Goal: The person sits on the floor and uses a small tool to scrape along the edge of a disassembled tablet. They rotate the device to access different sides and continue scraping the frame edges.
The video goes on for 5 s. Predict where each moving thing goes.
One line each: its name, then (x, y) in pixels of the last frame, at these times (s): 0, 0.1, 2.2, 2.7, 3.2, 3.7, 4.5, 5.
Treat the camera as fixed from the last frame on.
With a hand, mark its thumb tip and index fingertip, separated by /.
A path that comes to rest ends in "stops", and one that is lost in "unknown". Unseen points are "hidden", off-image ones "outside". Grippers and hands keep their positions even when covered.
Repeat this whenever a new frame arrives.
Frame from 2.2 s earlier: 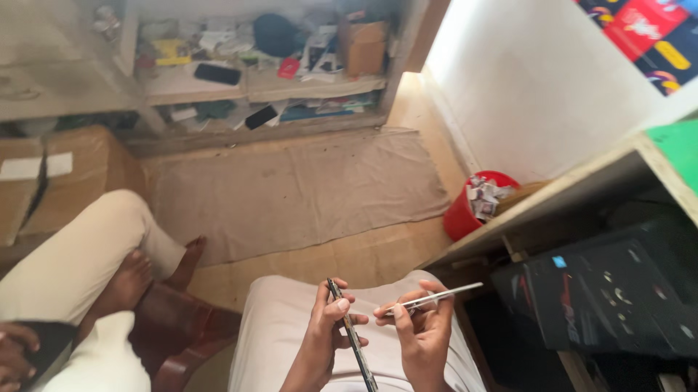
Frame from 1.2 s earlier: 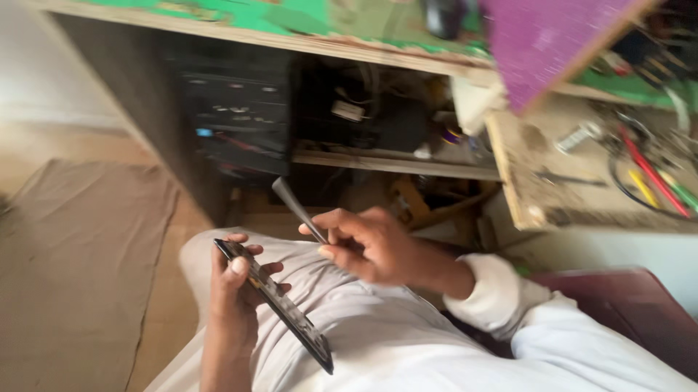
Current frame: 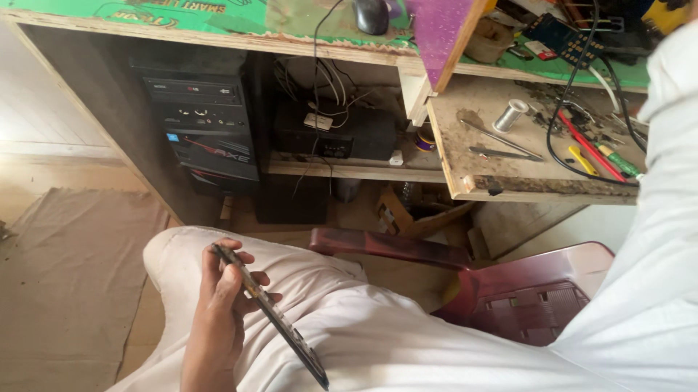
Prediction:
disassembled black phone/tablet: (273, 315) (284, 314) (181, 305) (129, 318) (116, 326) (80, 333) (71, 332) (36, 345)
left hand: (234, 265)/(238, 244) (248, 264)/(249, 245) (79, 280)/(118, 253) (27, 299)/(58, 277) (41, 307)/(67, 291) (16, 321)/(48, 305) (7, 320)/(34, 314) outside/(8, 331)
right hand: (531, 31)/(549, 25) (519, 40)/(536, 34) (377, 181)/(377, 172) (211, 239)/(201, 230) (147, 240)/(145, 236) (206, 279)/(200, 278) (154, 254)/(149, 255) (161, 260)/(164, 261)

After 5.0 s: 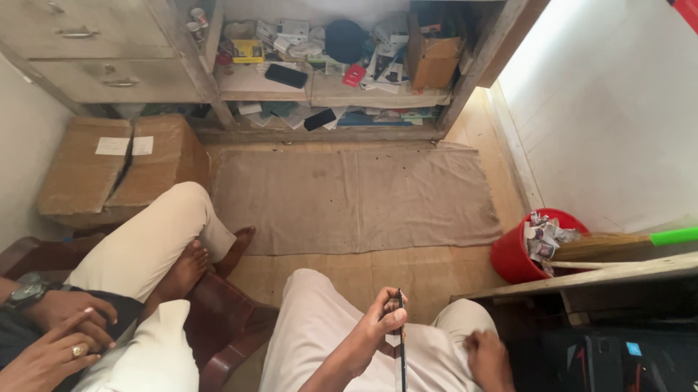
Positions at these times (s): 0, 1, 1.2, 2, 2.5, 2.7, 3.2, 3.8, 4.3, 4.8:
disassembled black phone/tablet: (401, 344) (405, 349) (405, 356) (389, 370) (401, 370) (395, 369) (398, 372) (394, 365) (394, 360) (390, 370)
small cream-colored scraping piece: hidden hidden hidden hidden hidden hidden hidden (410, 323) (402, 326) (404, 338)
left hand: (404, 312)/(405, 302) (407, 314)/(408, 305) (406, 318)/(407, 308) (382, 323)/(389, 313) (395, 326)/(402, 315) (389, 325)/(397, 315) (394, 329)/(399, 316) (388, 331)/(392, 311) (386, 324)/(390, 301) (381, 336)/(387, 307)
right hand: (465, 336)/(464, 337) (468, 290)/(464, 289) (466, 302)/(465, 302) (449, 314)/(447, 314) (465, 287)/(463, 289) (428, 315)/(419, 309) (458, 302)/(449, 299) (414, 330)/(402, 316) (414, 332)/(403, 318) (407, 346)/(397, 330)

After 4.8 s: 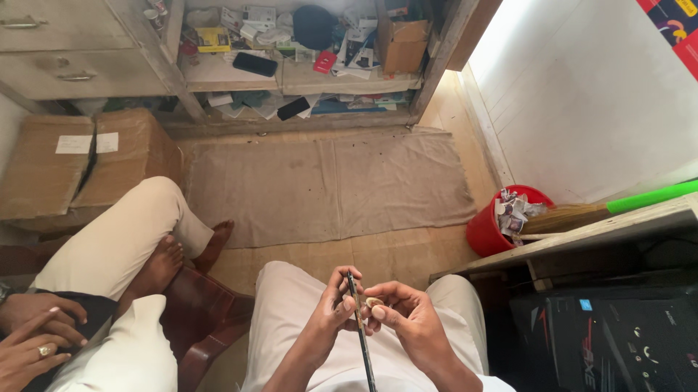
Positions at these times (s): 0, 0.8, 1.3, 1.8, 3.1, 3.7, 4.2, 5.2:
disassembled black phone/tablet: (361, 332) (378, 364) (378, 359) stops
small cream-colored scraping piece: (374, 303) (390, 307) (392, 315) (390, 319) (389, 331) stops
left hand: (350, 299)/(359, 277) (382, 355)/(371, 280) (378, 340)/(364, 278) (378, 345)/(363, 274) (389, 352)/(358, 271) stops
right hand: (377, 309)/(368, 296) (394, 314)/(388, 303) (403, 315)/(392, 307) (388, 329)/(391, 312) (389, 330)/(388, 320) stops

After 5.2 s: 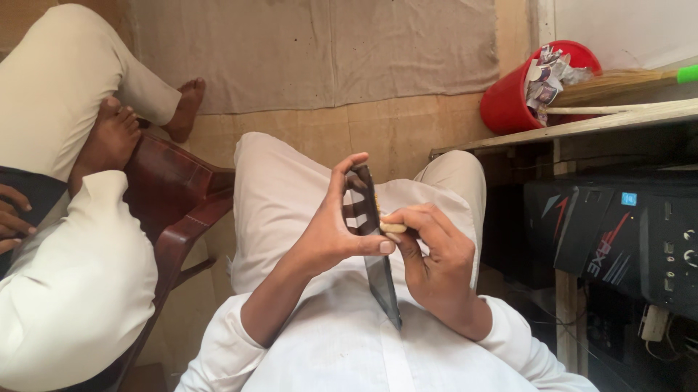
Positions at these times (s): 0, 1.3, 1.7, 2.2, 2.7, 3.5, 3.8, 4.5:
left hand: (391, 250)/(366, 156) (393, 250)/(364, 163) (391, 250)/(364, 162) (389, 256)/(365, 165) (389, 259)/(366, 169) (384, 255)/(363, 172) (389, 260)/(367, 171) (380, 253)/(366, 163)
right hand: (395, 225)/(394, 217) (397, 227)/(395, 220) (395, 230)/(395, 223) (393, 234)/(392, 228) (393, 231)/(392, 224) (390, 236)/(389, 228) (392, 230)/(392, 223) (410, 231)/(399, 220)

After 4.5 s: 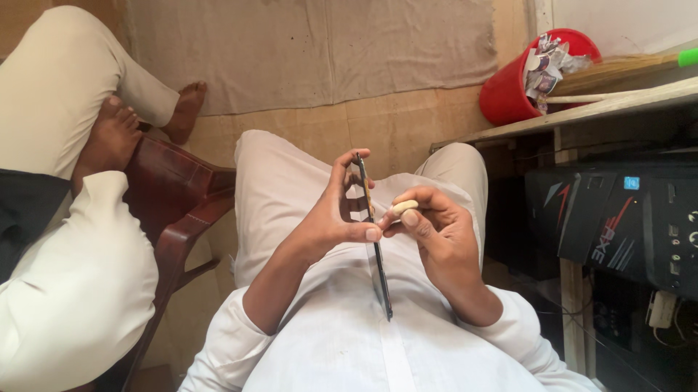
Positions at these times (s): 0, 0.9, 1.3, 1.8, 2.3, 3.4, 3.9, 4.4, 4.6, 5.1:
disassembled black phone/tablet: (374, 237) (370, 227) (384, 234) (401, 256) (391, 252) (381, 233) (377, 228) (374, 231) stops
small cream-colored scraping piece: (405, 207) (431, 211) (437, 192) (448, 239) (413, 218) (421, 217) (407, 229) (405, 236) stops
left hand: (379, 238)/(363, 151) (373, 219)/(362, 153) (381, 215)/(372, 150) (414, 264)/(391, 168) (414, 251)/(370, 150) (409, 250)/(357, 149) (403, 245)/(348, 150) (401, 247)/(350, 160) (404, 250)/(354, 164) (403, 253)/(355, 169)
right hand: (409, 215)/(398, 205) (427, 216)/(428, 201) (434, 199)/(435, 187) (447, 248)/(444, 224) (410, 226)/(416, 203) (418, 224)/(421, 208) (403, 232)/(413, 221) (401, 238)/(411, 229) (400, 236)/(409, 227) (399, 239)/(408, 235)

